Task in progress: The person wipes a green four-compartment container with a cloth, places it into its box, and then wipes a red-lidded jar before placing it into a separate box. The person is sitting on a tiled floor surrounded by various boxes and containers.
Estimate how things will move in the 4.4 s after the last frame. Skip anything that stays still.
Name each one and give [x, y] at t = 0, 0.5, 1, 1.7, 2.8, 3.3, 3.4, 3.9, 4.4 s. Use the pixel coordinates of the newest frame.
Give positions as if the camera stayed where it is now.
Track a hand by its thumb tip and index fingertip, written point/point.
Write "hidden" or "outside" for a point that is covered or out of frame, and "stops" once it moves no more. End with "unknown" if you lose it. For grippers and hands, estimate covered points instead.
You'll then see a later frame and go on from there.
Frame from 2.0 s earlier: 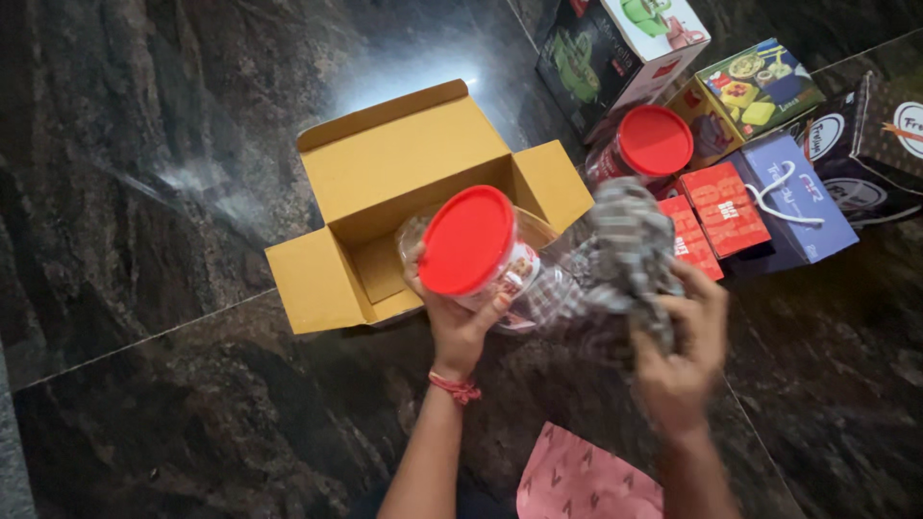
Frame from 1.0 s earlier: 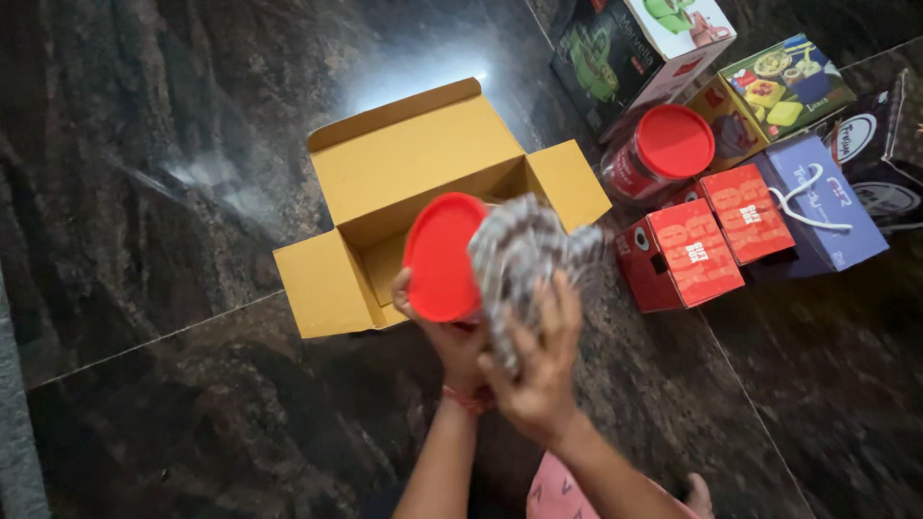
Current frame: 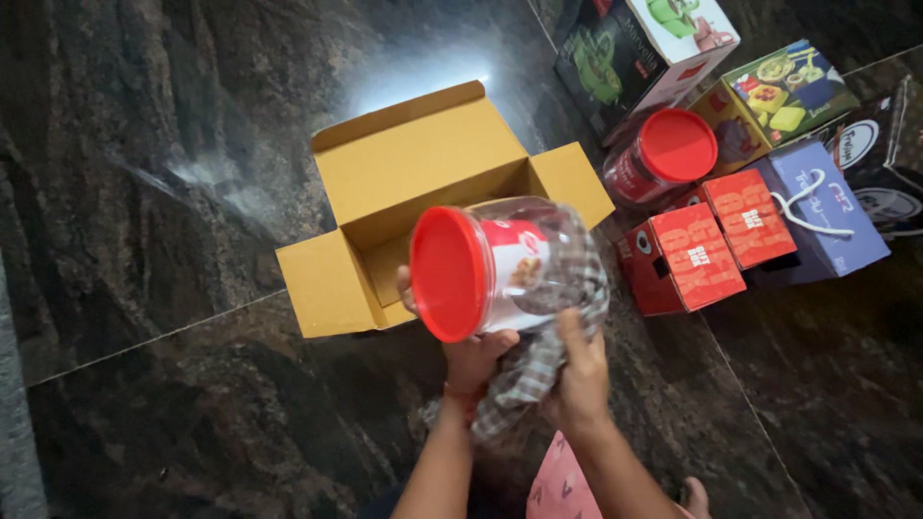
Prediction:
clear jar with red lid: [498, 270] [502, 284] [499, 267] [472, 260] [492, 268] [524, 284] [525, 292] [508, 273] [527, 289]
grey checkered cloth: [554, 329] [561, 255] [561, 251] [519, 252] [537, 282] [602, 288] [606, 296] [551, 282] [557, 306]
left hand: [517, 332]/[494, 299] [536, 342]/[445, 247] [496, 320]/[431, 266] [470, 316]/[446, 264] [494, 297]/[449, 243] [481, 332]/[494, 262] [480, 332]/[487, 260] [501, 305]/[471, 252] [507, 334]/[500, 275]
right hand: [572, 310]/[559, 287] [555, 290]/[559, 232] [554, 259]/[553, 218] [506, 327]/[525, 282] [495, 348]/[511, 317] [604, 296]/[603, 251] [613, 286]/[605, 265] [525, 355]/[537, 313] [543, 372]/[559, 334]

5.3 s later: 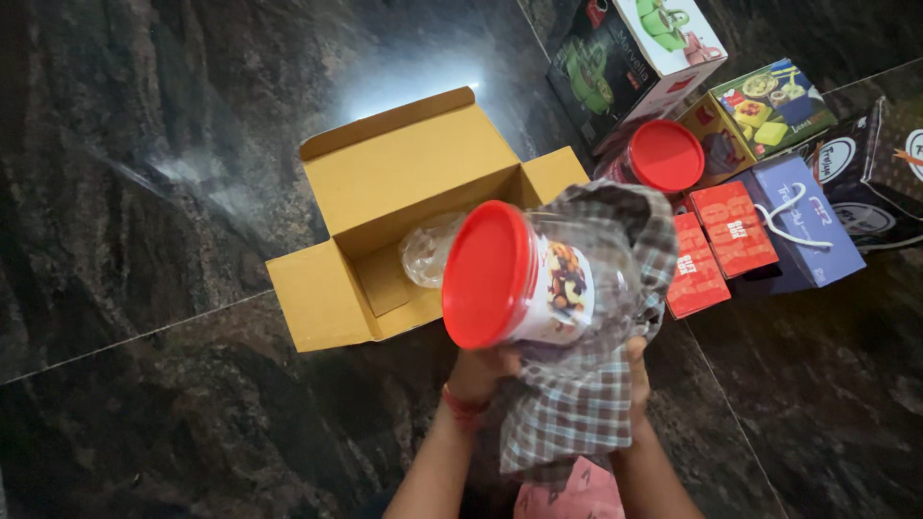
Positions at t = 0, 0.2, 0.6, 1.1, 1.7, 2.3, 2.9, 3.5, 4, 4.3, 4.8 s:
clear jar with red lid: [534, 277] [524, 275] [533, 276] [550, 318] [521, 267] [558, 315] [538, 274] [543, 289] [572, 277] [524, 279] [536, 287]
grey checkered cloth: [594, 346] [564, 369] [673, 307] [579, 300] [606, 296] [643, 329] [607, 273] [590, 289] [638, 312] [560, 274] [602, 304]
left hand: [523, 356]/[518, 307] [536, 358]/[514, 304] [555, 327]/[466, 253] [544, 363]/[536, 282] [542, 324]/[472, 245] [519, 350]/[518, 284] [534, 336]/[485, 250] [518, 337]/[501, 263] [512, 309]/[498, 260] [522, 314]/[473, 253] [480, 317]/[493, 259]
right hand: [632, 344]/[581, 315] [580, 350]/[587, 313] [687, 340]/[733, 318] [575, 359]/[585, 304] [628, 315]/[637, 288] [662, 321]/[633, 278] [565, 327]/[605, 259] [597, 338]/[618, 293] [644, 303]/[650, 280] [541, 346]/[555, 303] [552, 378]/[571, 348]

